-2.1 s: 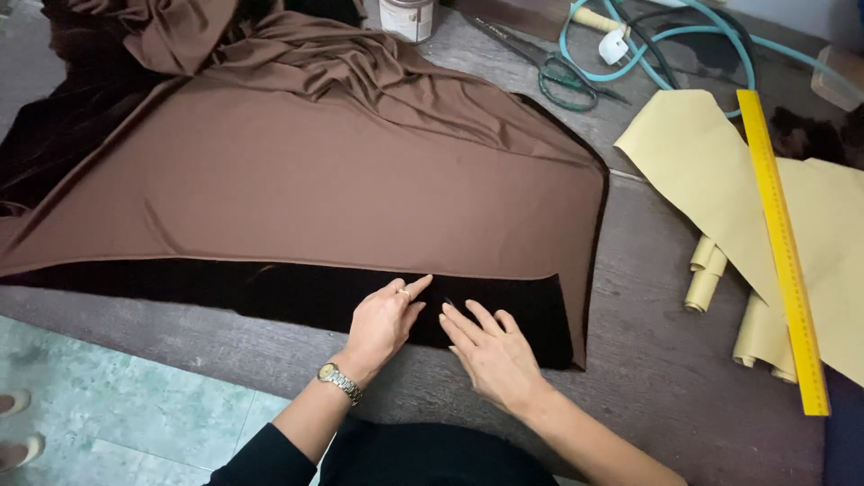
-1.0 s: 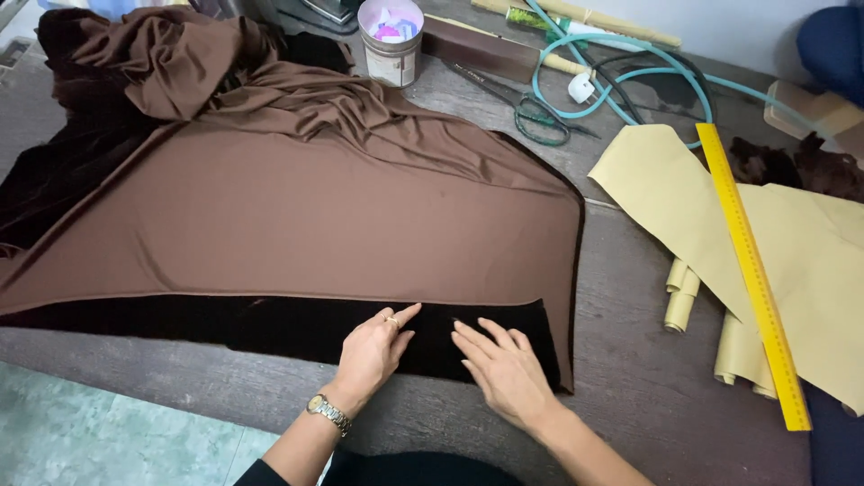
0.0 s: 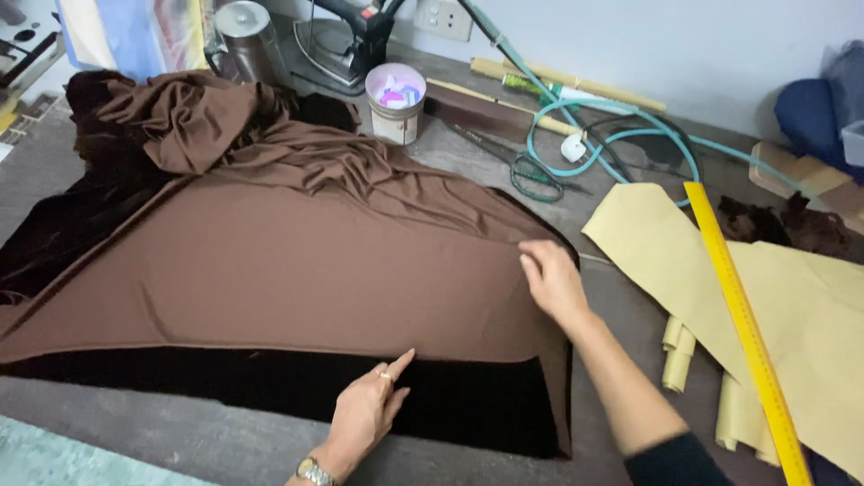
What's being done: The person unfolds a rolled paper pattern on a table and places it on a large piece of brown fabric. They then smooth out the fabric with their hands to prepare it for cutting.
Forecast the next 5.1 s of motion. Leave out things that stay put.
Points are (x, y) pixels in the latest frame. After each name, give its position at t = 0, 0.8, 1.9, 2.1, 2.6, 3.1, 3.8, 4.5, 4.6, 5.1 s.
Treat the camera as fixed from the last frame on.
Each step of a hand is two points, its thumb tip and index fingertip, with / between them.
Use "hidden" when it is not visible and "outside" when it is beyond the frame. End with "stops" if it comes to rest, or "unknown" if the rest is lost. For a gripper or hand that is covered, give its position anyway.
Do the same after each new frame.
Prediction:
large brown velvet fabric: (297, 263) (266, 260) (249, 280) (251, 279) (248, 283) (253, 283) (258, 285) (266, 281) (271, 282) (261, 285)
left hand: (404, 389)/(409, 351) (405, 380)/(403, 371) (337, 308)/(309, 262) (319, 297)/(304, 267) (379, 330)/(364, 330) (456, 474)/outside (420, 426)/(446, 406) (391, 306)/(383, 268) (388, 298)/(374, 269) (477, 451)/(501, 449)
right hand: (526, 259)/(522, 247) (502, 260)/(502, 269) outside outside (456, 381)/(444, 391) (399, 312)/(400, 320) (442, 431)/(461, 440) (419, 475)/(451, 466) (437, 445)/(461, 444) (457, 338)/(458, 316)

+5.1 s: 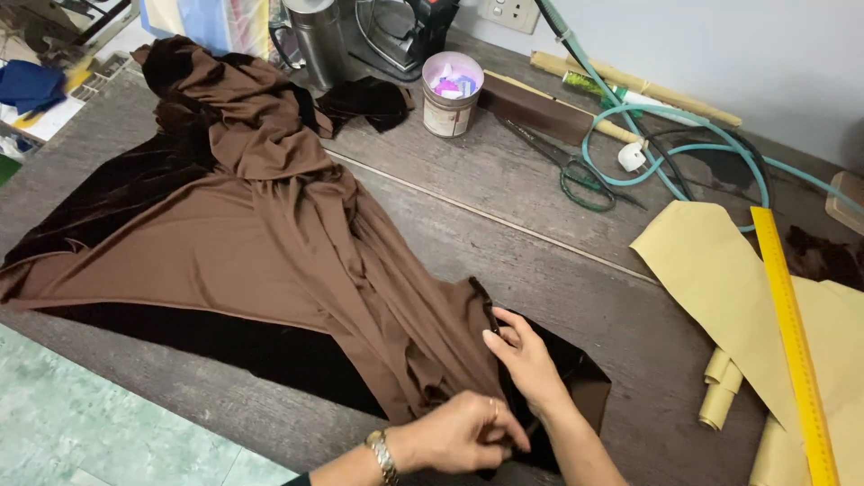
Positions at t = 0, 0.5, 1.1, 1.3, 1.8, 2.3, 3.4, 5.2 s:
large brown velvet fabric: (304, 257) (305, 254) (305, 265) (299, 269) (209, 262) (124, 261) (352, 259) (270, 262)
left hand: (501, 448)/(526, 450) (466, 323)/(473, 333) (363, 347)/(356, 310) (352, 382)/(364, 349) outside/(28, 482) outside (117, 112)/(144, 95) (37, 177)/(47, 126)
right hand: (490, 333)/(493, 312) (534, 331)/(522, 318) (420, 449)/(392, 450) (408, 362)/(383, 331) (199, 240)/(185, 235) (204, 152)/(178, 124) (602, 265)/(610, 199) (467, 292)/(466, 267)

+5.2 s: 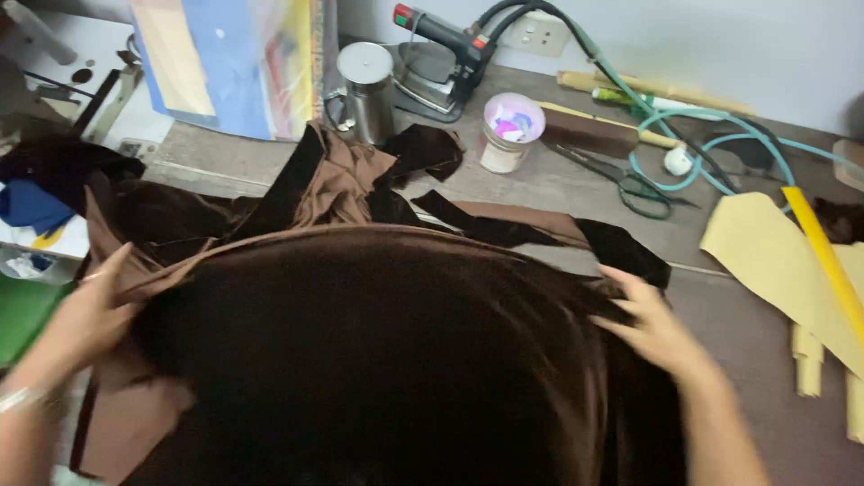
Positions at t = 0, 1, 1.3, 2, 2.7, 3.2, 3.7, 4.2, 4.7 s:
large brown velvet fabric: (378, 331) (404, 270) (412, 254) (411, 299) (427, 270) (424, 259) (424, 258) (420, 261) (422, 280)

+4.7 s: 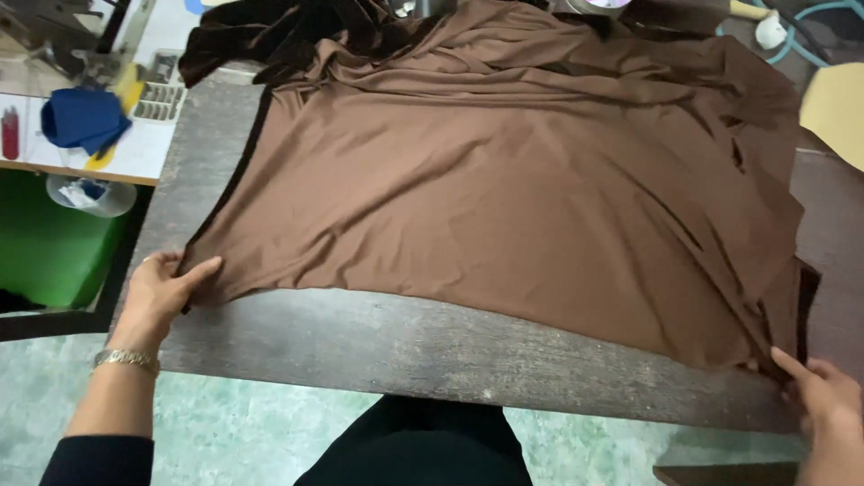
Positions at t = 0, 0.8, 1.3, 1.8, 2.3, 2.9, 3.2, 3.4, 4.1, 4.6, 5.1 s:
large brown velvet fabric: (493, 189) (477, 217) (480, 226) (481, 204) (489, 195) (480, 204) stops
left hand: (219, 261)/(196, 267) (185, 286)/(172, 301) (169, 327)/(160, 351) (272, 150)/(277, 143) (283, 100)/(272, 81) (308, 99)/(303, 79) (361, 133)/(354, 102) (430, 221)/(434, 183) (194, 278)/(166, 253) (260, 306)/(242, 279) (197, 313)/(172, 302)
right hand: (777, 349)/(797, 373) (826, 371)/(833, 384) (837, 390)/(850, 390) (676, 183)/(669, 166) (629, 129)/(629, 102) (637, 126)/(642, 105) (604, 161)/(615, 131) (563, 225)/(571, 191) (677, 294)/(698, 272) (679, 314)/(689, 288) (733, 376)/(745, 345)

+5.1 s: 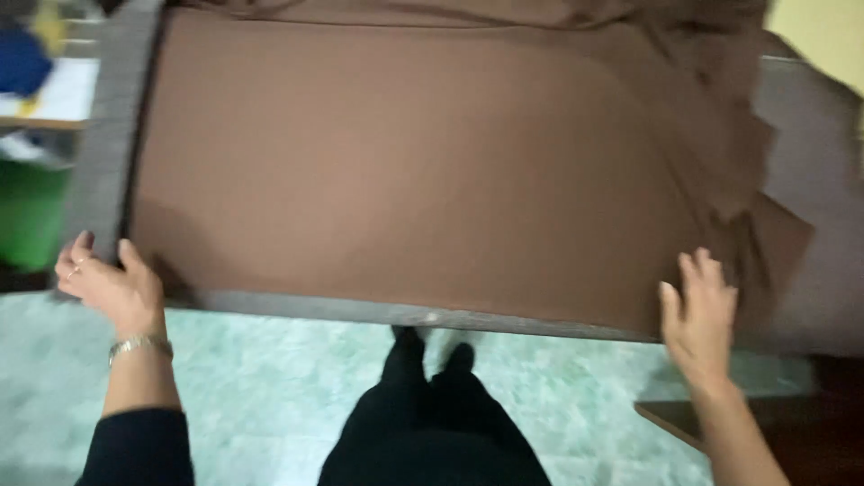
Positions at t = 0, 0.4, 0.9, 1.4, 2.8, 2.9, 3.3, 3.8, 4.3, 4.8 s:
large brown velvet fabric: (452, 135) (448, 132) (433, 126) (432, 132) (442, 145) (444, 145) (434, 147) (439, 153) (447, 166) (448, 173)
left hand: (125, 246)/(95, 234) (141, 247)/(102, 260) (110, 255)/(94, 257) (91, 270)/(75, 270) (456, 309)/(468, 296) (454, 305)/(467, 294) (453, 304)/(449, 299) (458, 294)/(462, 285) (470, 300)/(455, 300) (410, 300)/(415, 296)
right hand: (667, 287)/(683, 257) (642, 300)/(652, 266) (630, 305)/(638, 274) (616, 333)/(632, 288) (632, 317)/(622, 311) (632, 317)/(621, 310) (632, 317)/(621, 311) (530, 319)/(545, 287) (554, 303)/(547, 289) (654, 316)/(640, 307)

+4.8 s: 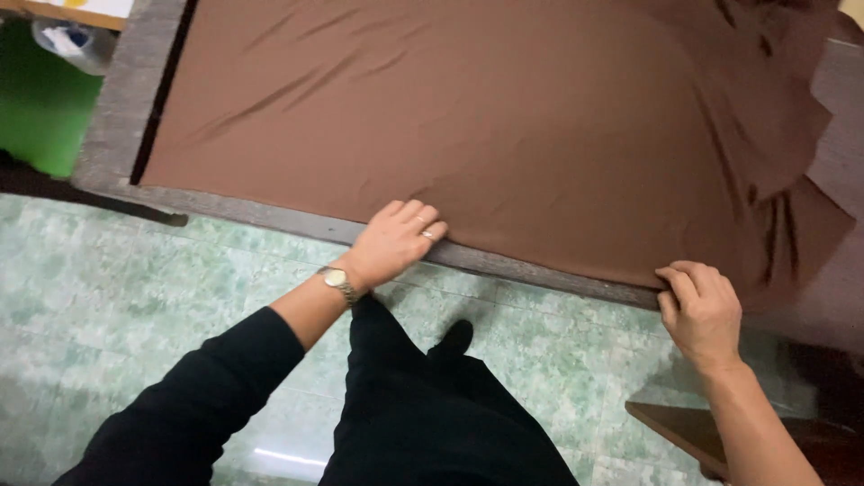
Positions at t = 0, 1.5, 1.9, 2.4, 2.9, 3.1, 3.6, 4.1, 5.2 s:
left hand: (430, 233)/(435, 230) (443, 242)/(446, 217) (426, 182)/(424, 141) (358, 162)/(330, 120) (349, 215)/(353, 193) (323, 226)/(337, 213) (317, 212)/(317, 206) (312, 232)/(316, 224) (468, 267)/(473, 247)
right hand: (676, 285)/(663, 274) (758, 290)/(748, 275) (732, 242)/(736, 219) (654, 242)/(679, 211) (574, 274)/(582, 232) (564, 290)/(570, 242) (563, 291)/(569, 244) (563, 294)/(570, 244) (605, 297)/(612, 270)

